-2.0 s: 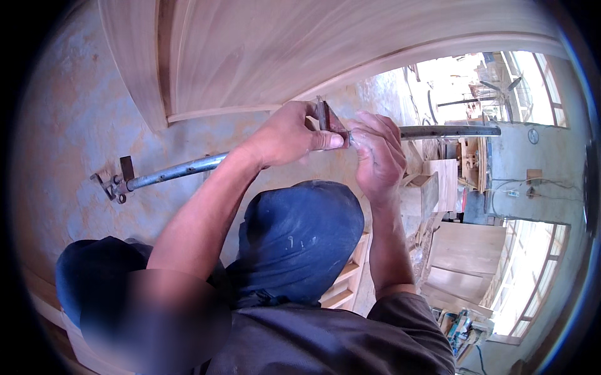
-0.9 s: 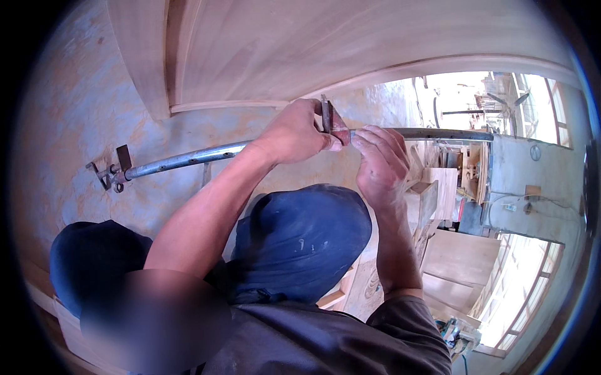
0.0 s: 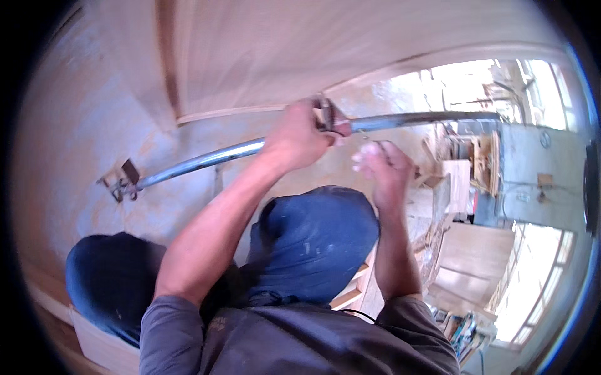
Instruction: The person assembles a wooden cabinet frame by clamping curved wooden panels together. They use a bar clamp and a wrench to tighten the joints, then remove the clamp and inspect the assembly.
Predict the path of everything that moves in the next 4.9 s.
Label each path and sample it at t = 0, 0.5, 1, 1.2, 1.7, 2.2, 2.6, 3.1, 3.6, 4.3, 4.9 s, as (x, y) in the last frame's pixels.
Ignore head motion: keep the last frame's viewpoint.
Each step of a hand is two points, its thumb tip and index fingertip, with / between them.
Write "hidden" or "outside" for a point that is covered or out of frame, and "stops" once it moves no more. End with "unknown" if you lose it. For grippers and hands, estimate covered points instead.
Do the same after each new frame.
long metal bar clamp: (249, 148) (254, 143) (257, 144) (256, 144) (244, 155) (238, 170) (232, 173) (229, 165) (226, 166) (226, 164) (231, 166)
small metal locking pin: (366, 138) (358, 144) (356, 128) (355, 122) hidden hidden hidden hidden hidden hidden hidden
left hand: (338, 139)/(335, 125) (334, 135)/(324, 121) (329, 139)/(324, 120) (333, 142)/(322, 120) (317, 135)/(310, 112) (151, 184)/(152, 184) (112, 188)/(121, 172) (89, 150)/(99, 145) (98, 142)/(102, 146) (102, 141)/(107, 143) (138, 158)/(137, 155)
right hand: (372, 146)/(365, 153) (352, 143)/(353, 153) (361, 139)/(354, 154) (359, 132)/(347, 137) (339, 147)/(319, 109) (329, 143)/(324, 147) (331, 154)/(329, 158) (334, 155)/(331, 156) (332, 157)/(333, 164) (332, 159)/(333, 165) (329, 158)/(328, 162)

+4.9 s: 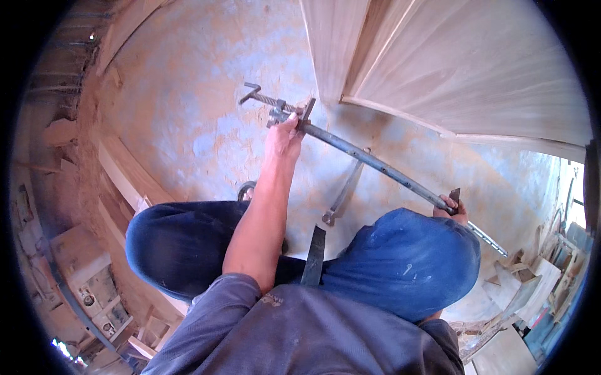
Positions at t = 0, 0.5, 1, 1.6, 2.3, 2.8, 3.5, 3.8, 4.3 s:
long metal bar clamp: (376, 163) (384, 158) (390, 145) (382, 122) (394, 126) (384, 122) (384, 122) (387, 123) (397, 126)
left hand: (291, 114)/(291, 111) (278, 108)/(276, 104) (280, 120)/(281, 115) (282, 100)/(282, 94) (265, 82)/(272, 87) (266, 88)/(273, 86) (265, 86)/(267, 88) (259, 86)/(268, 87) (243, 79)/(260, 85)
right hand: (460, 202)/(457, 204) (462, 186)/(460, 186) (461, 155)/(459, 154) (465, 147)/(461, 142) (466, 150)/(466, 149) (467, 150)/(468, 151) (468, 150)/(468, 148) (470, 150)/(470, 151) (466, 148)/(465, 148)

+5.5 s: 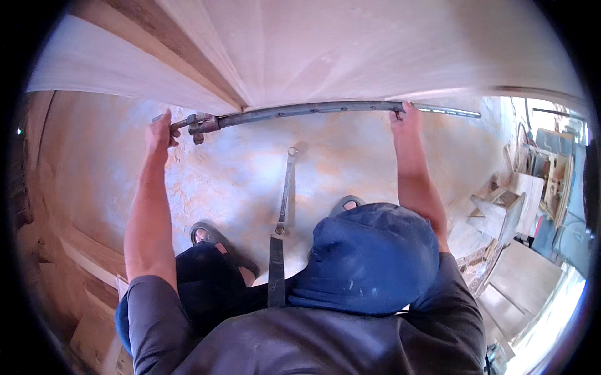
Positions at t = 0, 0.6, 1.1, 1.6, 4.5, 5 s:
long metal bar clamp: (315, 108) (297, 111) stops
silver ring wrench: (286, 190) (286, 190) (211, 181) (164, 190) (168, 123) (164, 122)
left hand: (172, 109)/(176, 124) (154, 154)/(154, 147) (212, 219)/(213, 201) (169, 222)/(167, 210) (140, 93)/(143, 97) (141, 101)/(146, 101)
right hand: (407, 104)/(406, 102) (310, 185)/(328, 186) (217, 178)/(219, 176) (166, 180)/(167, 178) unknown

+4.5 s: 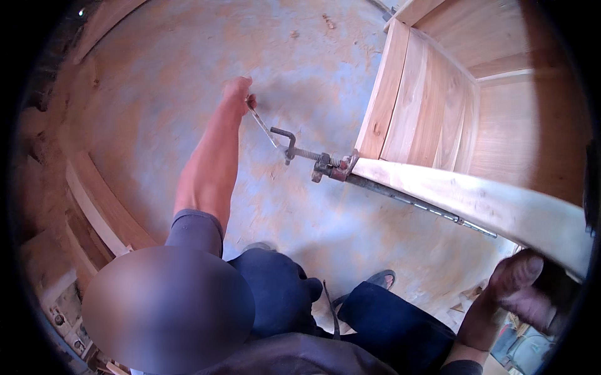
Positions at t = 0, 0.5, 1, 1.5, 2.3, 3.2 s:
silver ring wrench: (264, 127) (267, 126) (266, 122) (297, 94) (271, 196) (249, 159)
left hand: (250, 77)/(249, 83) (251, 88)/(254, 91) (253, 87)/(260, 91) (307, 66)/(306, 78) (258, 236)/(266, 220) (230, 184)/(222, 178)
right hand: (543, 272)/(569, 265) (466, 309)/(492, 293) (281, 152)/(302, 142) (288, 156)/(304, 124) (323, 200)/(327, 181) (352, 200)/(353, 189)

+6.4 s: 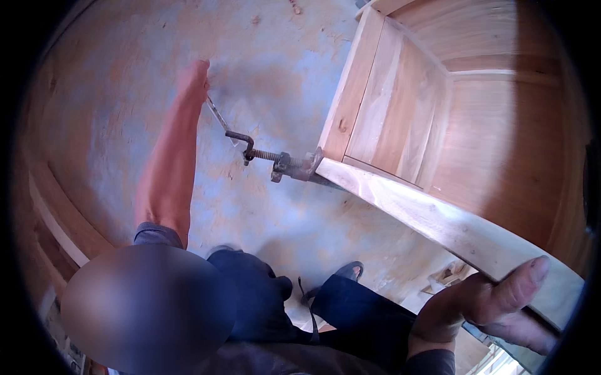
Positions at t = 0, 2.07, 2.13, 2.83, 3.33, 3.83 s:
silver ring wrench: (216, 112) (224, 106) (225, 104) (242, 107) (221, 181) (220, 179)
left hand: (209, 63)/(206, 70) (198, 73)/(204, 79) (216, 69)/(221, 77) (259, 73)/(251, 85) (215, 139)/(225, 149) (227, 218)/(205, 189)

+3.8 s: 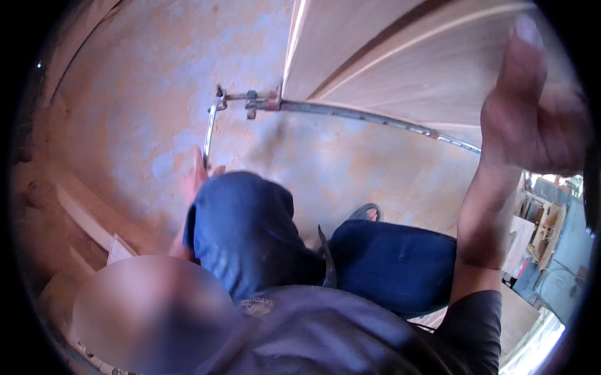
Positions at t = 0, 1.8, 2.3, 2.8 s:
silver ring wrench: (209, 133) (189, 103) (201, 123) (224, 135)
left hand: (221, 167)/(198, 145) (171, 67)/(181, 55) (192, 140)/(184, 104) (224, 168)/(206, 155)

